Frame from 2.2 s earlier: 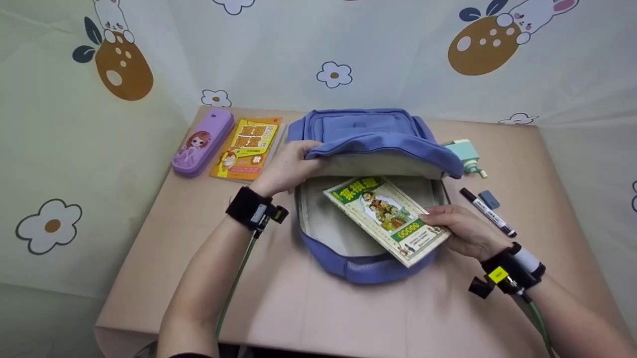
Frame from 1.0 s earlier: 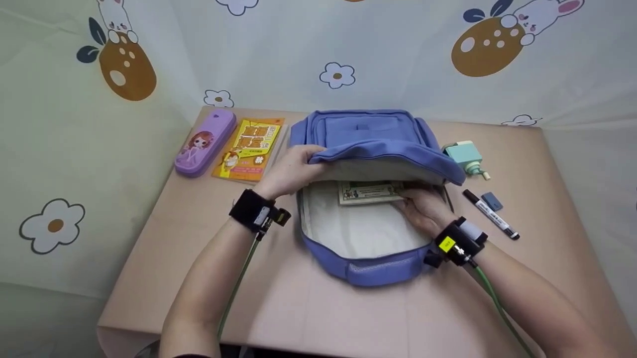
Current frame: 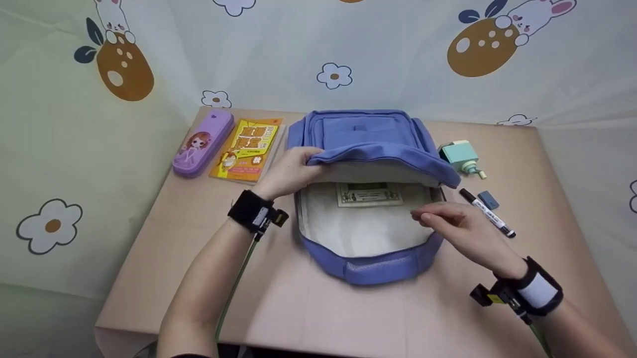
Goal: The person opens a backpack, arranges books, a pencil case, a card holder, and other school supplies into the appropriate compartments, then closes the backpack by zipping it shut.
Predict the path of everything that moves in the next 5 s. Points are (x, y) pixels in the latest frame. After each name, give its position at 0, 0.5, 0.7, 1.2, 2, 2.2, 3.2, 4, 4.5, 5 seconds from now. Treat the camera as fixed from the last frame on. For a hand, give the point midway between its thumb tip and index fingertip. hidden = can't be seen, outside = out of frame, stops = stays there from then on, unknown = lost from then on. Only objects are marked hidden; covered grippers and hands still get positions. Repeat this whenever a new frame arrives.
orange and yellow book: (246, 150) (246, 150) (246, 150) (246, 150) (246, 150) (246, 150) (248, 156) (248, 168) stops
left hand: (327, 170) (327, 171) (327, 173) (325, 175) (322, 173) (288, 146) (246, 173) (240, 188) (229, 188) (220, 186)
right hand: (416, 217) (448, 167) (435, 173) (434, 186) (426, 181) stops

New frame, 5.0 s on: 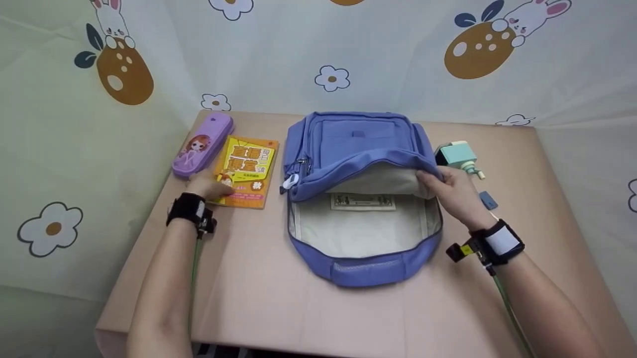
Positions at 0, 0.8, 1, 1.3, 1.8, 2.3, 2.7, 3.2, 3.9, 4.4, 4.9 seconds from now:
orange and yellow book: (244, 172) (242, 157) (246, 151) (289, 165) (364, 248) (353, 243) (346, 227) (350, 222) (351, 218) (357, 206) (360, 203)
left hand: (219, 188) (216, 168) (219, 161) (252, 170) (323, 235) (321, 237) (320, 223) (324, 213) (320, 229) (329, 218) (333, 214)

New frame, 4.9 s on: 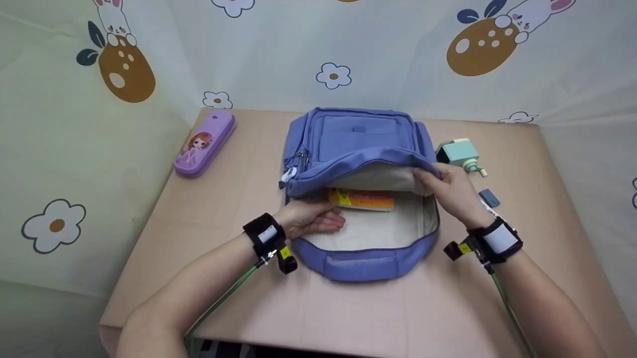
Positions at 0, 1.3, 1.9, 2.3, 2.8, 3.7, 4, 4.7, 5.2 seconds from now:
left hand: (334, 211) (310, 176) (307, 192) (307, 208) (307, 228) (305, 239) (307, 234) (280, 182) (277, 182)
right hand: (421, 182) (420, 186) (415, 192) (412, 197) (410, 223) (403, 246) (399, 246) (396, 245) (338, 202)

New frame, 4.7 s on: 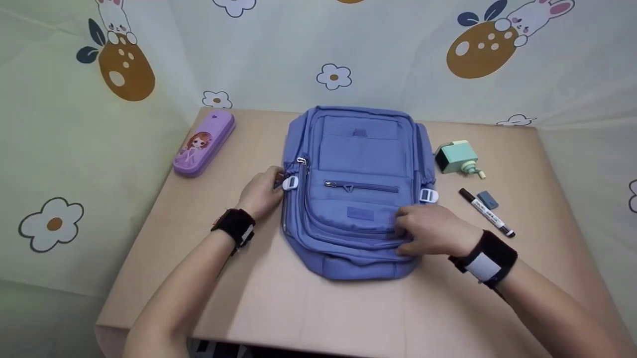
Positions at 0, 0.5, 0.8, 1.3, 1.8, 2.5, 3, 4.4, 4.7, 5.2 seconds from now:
left hand: (280, 183) (277, 182) (279, 182) (279, 184) (275, 200) (277, 208) (277, 208) (277, 240) stops
right hand: (395, 246) (338, 202) (311, 194) (299, 197) (300, 198) (299, 198) (306, 232) (319, 251) (328, 250) (369, 257)

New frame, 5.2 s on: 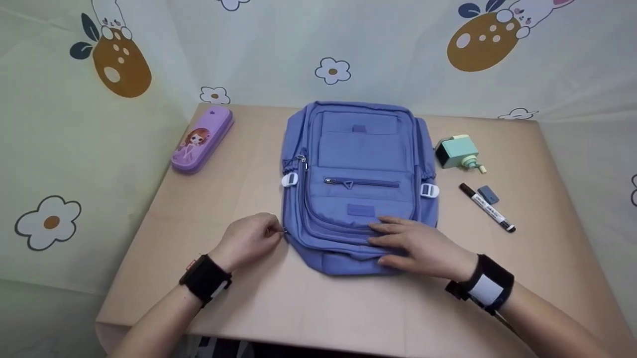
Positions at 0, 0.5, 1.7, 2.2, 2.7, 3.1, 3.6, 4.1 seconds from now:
left hand: (276, 237) (279, 243) (305, 257) (308, 259) (337, 268) (346, 267) (330, 249) (329, 242)
right hand: (369, 253) (367, 240) (401, 247) (405, 241) (399, 231) stops

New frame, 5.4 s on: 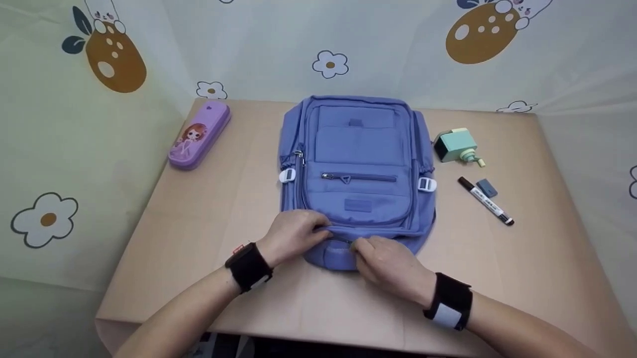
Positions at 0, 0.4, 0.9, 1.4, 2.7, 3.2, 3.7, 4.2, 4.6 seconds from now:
left hand: (327, 234) (327, 235) (327, 236) (347, 241) (357, 243) (357, 244) (374, 244) (400, 238) (394, 240)
right hand: (352, 256) (374, 251) (391, 248) (387, 253) (415, 246) (427, 242) stops

